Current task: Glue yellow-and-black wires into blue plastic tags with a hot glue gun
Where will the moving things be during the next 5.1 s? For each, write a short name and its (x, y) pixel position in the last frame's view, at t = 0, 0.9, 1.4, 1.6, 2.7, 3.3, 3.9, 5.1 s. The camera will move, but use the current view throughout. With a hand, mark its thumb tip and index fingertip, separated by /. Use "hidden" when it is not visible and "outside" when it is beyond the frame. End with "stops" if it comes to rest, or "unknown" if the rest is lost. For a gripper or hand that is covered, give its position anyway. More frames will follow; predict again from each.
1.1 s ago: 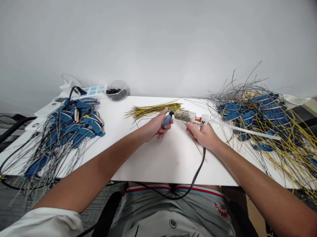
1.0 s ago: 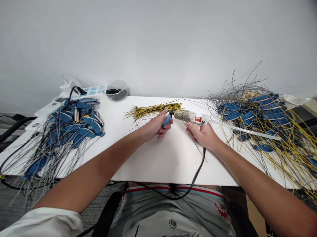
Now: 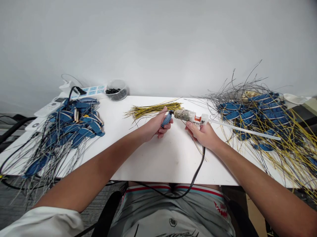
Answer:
blue plastic tag with wires: (167, 118) (167, 119) (166, 120) (166, 119) (169, 126) (168, 124) stops
left hand: (169, 106)/(172, 124) (168, 106)/(171, 124) (167, 106)/(169, 124) (167, 106)/(169, 123) (170, 122)/(171, 136) (173, 116)/(167, 132) (171, 114)/(170, 129) (173, 114)/(169, 128)
right hand: (187, 124)/(187, 130) (185, 127)/(184, 129) (185, 128)/(182, 127) (185, 128)/(185, 129) (193, 117)/(194, 127) (193, 119)/(199, 130) (175, 122)/(179, 124) (175, 121)/(178, 124)

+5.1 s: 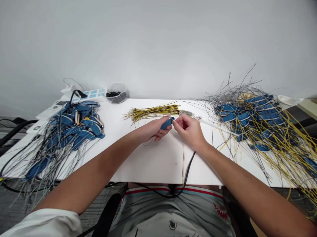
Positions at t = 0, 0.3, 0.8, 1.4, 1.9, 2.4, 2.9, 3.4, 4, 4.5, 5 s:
white hot glue gun: (191, 115) (191, 115) (191, 115) (191, 115) (192, 117) (205, 107) (190, 116) stops
blue plastic tag with wires: (167, 124) (167, 125) (175, 122) (178, 119) (170, 105) (169, 105) (171, 108) stops
left hand: (172, 116)/(168, 130) (170, 114)/(169, 132) (165, 108)/(175, 133) (173, 119)/(174, 130) (166, 108)/(169, 118) (164, 106)/(166, 116) (166, 110)/(167, 119) stops
right hand: (174, 123)/(176, 126) (175, 122)/(175, 118) (183, 115)/(181, 114) (192, 110)/(192, 113) (187, 123)/(197, 128) (194, 115)/(191, 117) (185, 123)/(183, 128) (183, 124)/(181, 126) stops

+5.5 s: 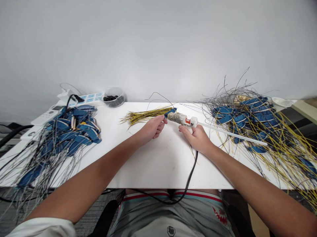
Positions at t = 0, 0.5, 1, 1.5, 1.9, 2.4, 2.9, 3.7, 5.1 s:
white hot glue gun: (184, 120) (193, 115) (203, 112) (198, 117) (201, 126) (197, 123) stops
right hand: (180, 127)/(178, 128) (187, 121)/(184, 128) (203, 114)/(193, 121) (195, 120)/(195, 132) (199, 124)/(209, 139) (128, 132)/(122, 131) (89, 99)/(93, 104) (165, 122)/(166, 128) (174, 119)/(175, 125)

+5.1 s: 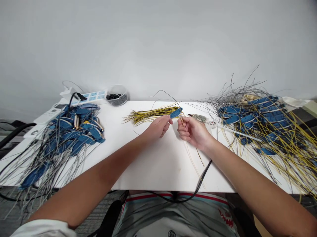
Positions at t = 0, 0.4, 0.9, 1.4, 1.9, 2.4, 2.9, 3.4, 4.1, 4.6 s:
blue plastic tag with wires: (176, 113) (177, 113) (178, 114) (178, 114) (179, 114) (177, 117) (175, 118) stops
left hand: (170, 116)/(171, 124) (170, 116)/(172, 125) (171, 118)/(174, 126) (172, 118)/(173, 127) (173, 119)/(173, 127) (172, 115)/(167, 131) (171, 117)/(172, 130) (171, 118)/(173, 129) (172, 115)/(172, 129) (171, 114)/(169, 130)
right hand: (180, 118)/(181, 125) (177, 119)/(175, 126) (178, 119)/(179, 126) (177, 119)/(178, 126) (177, 121)/(178, 127) (176, 123)/(177, 129) (176, 124)/(176, 129) stops

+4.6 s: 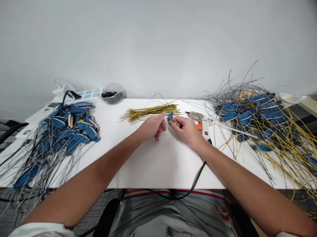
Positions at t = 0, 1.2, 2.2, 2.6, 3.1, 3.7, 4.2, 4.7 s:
white hot glue gun: (202, 120) (202, 120) (200, 121) (202, 117) (198, 117) (194, 121) stops
blue plastic tag with wires: (170, 117) (170, 113) stops
left hand: (167, 112)/(166, 128) (169, 113)/(169, 123) (166, 111)/(170, 118) (165, 110)/(169, 117) (164, 110)/(169, 117) (168, 113)/(170, 121) stops
right hand: (171, 123)/(173, 129) (172, 121)/(168, 124) (196, 116)/(204, 125) (196, 124)/(204, 129) (192, 122)/(191, 131) (184, 128)/(190, 138) stops

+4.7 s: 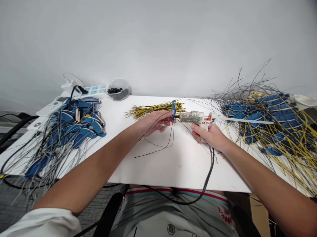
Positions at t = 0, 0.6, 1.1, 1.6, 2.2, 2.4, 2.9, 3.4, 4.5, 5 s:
right hand: (191, 127)/(196, 137) (191, 127)/(199, 140) (191, 128)/(200, 141) (191, 129)/(200, 141) (192, 128)/(198, 139) (192, 128)/(198, 140) (193, 128)/(197, 139) (194, 125)/(194, 135) stops

